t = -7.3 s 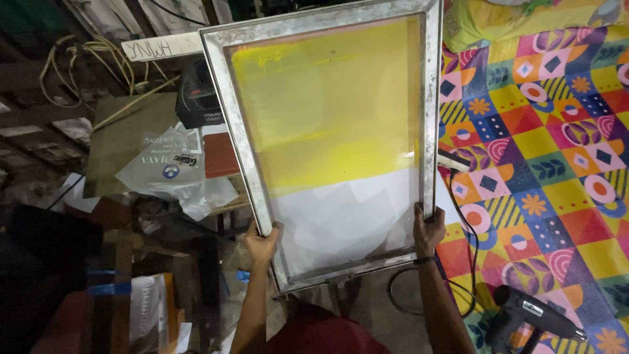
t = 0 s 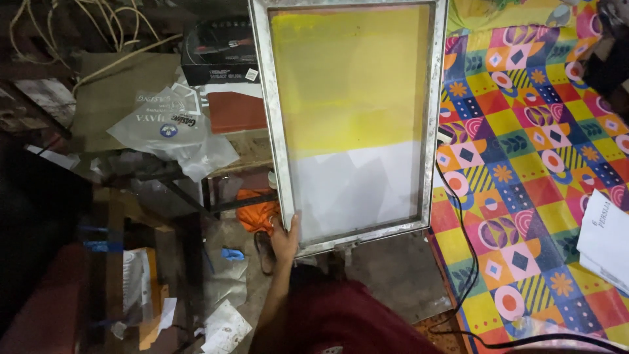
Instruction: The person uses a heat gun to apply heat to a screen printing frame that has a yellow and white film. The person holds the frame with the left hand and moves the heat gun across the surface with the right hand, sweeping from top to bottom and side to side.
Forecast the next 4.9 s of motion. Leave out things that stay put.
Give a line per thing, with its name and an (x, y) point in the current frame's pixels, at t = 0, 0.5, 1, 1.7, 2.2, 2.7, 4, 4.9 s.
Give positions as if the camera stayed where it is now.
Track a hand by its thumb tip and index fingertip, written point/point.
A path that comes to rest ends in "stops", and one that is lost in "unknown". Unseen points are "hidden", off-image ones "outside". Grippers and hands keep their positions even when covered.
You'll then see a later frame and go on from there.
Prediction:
black heat gun: hidden (548, 126) (465, 104) (548, 92) (585, 86) (574, 86) (413, 103) (549, 89)
metal screen printing frame with yellow and white mesh: (352, 128) (359, 131) (357, 130) (351, 134) (344, 138) (348, 136) (360, 132) (353, 138)
left hand: (296, 215)/(283, 217) (292, 219)/(281, 224) (291, 229)/(283, 230) (290, 234)/(280, 233) (285, 236)/(277, 238) (286, 235)/(279, 235) (291, 232)/(284, 234) (279, 153)/(272, 148)
right hand: outside/(536, 313) outside/(590, 52) (562, 166)/(514, 41) (618, 140)/(525, 102) outside/(565, 108) outside/(561, 104) (485, 154)/(441, 45) (609, 132)/(508, 101)

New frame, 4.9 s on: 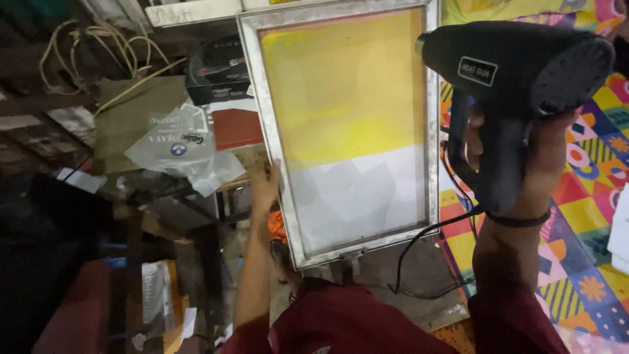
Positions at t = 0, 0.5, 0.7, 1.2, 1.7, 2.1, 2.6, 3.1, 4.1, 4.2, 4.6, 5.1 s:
black heat gun: (509, 79) (560, 83) (512, 87) (402, 90) (400, 109) (472, 95) (540, 87) (569, 77) (475, 75) (466, 71) (411, 79) (363, 93)
left hand: (276, 160)/(271, 156) (269, 141)/(263, 142) (270, 140)/(265, 143) (269, 137)/(273, 156) (270, 137)/(272, 157) (270, 138)/(269, 158) (270, 140)/(263, 161) (270, 141)/(265, 158) (270, 138)/(269, 159) (270, 137)/(269, 161) (269, 136)/(272, 159) (270, 136)/(274, 157)
right hand: (566, 120)/(475, 94) (621, 126)/(533, 97) (575, 129)/(492, 98) (459, 129)/(381, 111) (450, 155)/(439, 61) (526, 142)/(444, 118) (594, 130)/(509, 112) (624, 117)/(541, 92) (523, 113)/(456, 92) (511, 108)/(446, 88) (459, 116)/(397, 90) (408, 130)/(357, 100)

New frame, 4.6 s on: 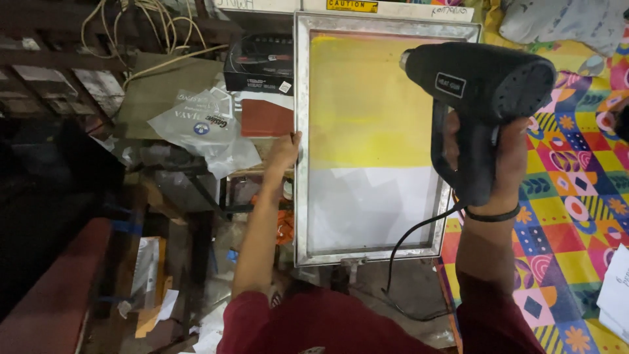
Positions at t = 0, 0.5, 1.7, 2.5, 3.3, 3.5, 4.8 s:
black heat gun: (479, 88) (439, 90) (432, 88) (521, 94) (587, 109) (570, 111) (392, 86)
right hand: (524, 127)/(457, 99) (481, 127)/(426, 98) (487, 119)/(432, 77) (556, 138)/(498, 115) (618, 144)/(550, 125) (606, 147)/(532, 136) (437, 107)/(397, 87)

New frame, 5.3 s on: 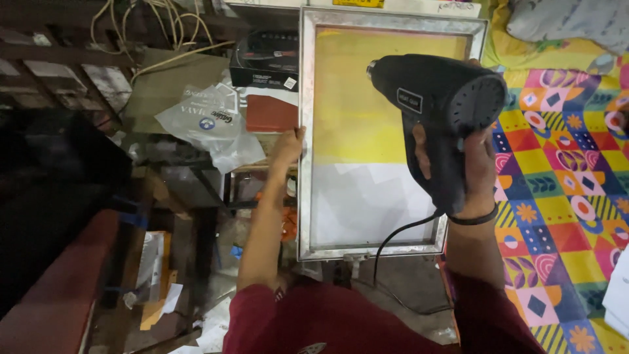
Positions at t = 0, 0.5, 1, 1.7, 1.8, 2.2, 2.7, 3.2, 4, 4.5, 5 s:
black heat gun: (437, 100) (518, 110) (595, 126) (515, 134) (493, 133) (433, 138) (440, 157) (504, 157) (556, 165) (525, 174) (463, 166)
left hand: (303, 128)/(302, 143) (303, 128)/(297, 146) (303, 130)/(294, 143) (302, 133)/(294, 145) (302, 135)/(295, 143) (301, 148)/(295, 156) (300, 150)/(296, 164) (300, 151)/(292, 161) (298, 151)/(290, 153) (300, 150)/(293, 170) (301, 153)/(292, 155)
right hand: (485, 127)/(440, 102) (557, 145)/(493, 126) outside/(569, 131) (554, 171)/(494, 152) (536, 167)/(474, 143) (484, 176)/(418, 153) (489, 195)/(425, 176) (544, 195)/(480, 172) (594, 200)/(535, 171) (569, 208)/(504, 192) (505, 203)/(446, 186)

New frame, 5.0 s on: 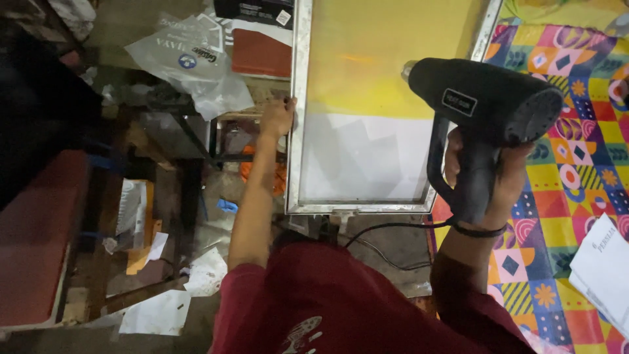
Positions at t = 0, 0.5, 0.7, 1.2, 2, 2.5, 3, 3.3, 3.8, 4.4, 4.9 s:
black heat gun: (484, 106) (425, 108) (415, 116) (468, 129) (541, 145) (575, 149) (516, 141) (479, 132) (444, 132) (466, 134) (511, 141)
left hand: (295, 97)/(284, 99) (293, 102)/(290, 118) (293, 104)/(290, 115) (291, 104)/(289, 115) (290, 106)/(283, 109) (290, 106)/(285, 112) (290, 106)/(286, 112) (292, 105)/(288, 114) (293, 104)/(289, 120) (292, 105)/(288, 121) (291, 105)/(282, 109)
right hand: (528, 148)/(459, 131) (474, 152)/(409, 123) (468, 164)/(421, 103) (519, 178)/(444, 154) (589, 193)/(520, 149) (619, 193)/(549, 151) (563, 191)/(491, 155) (528, 184)/(454, 151) (500, 188)/(425, 157) (513, 187)/(448, 144) (557, 194)/(489, 160)

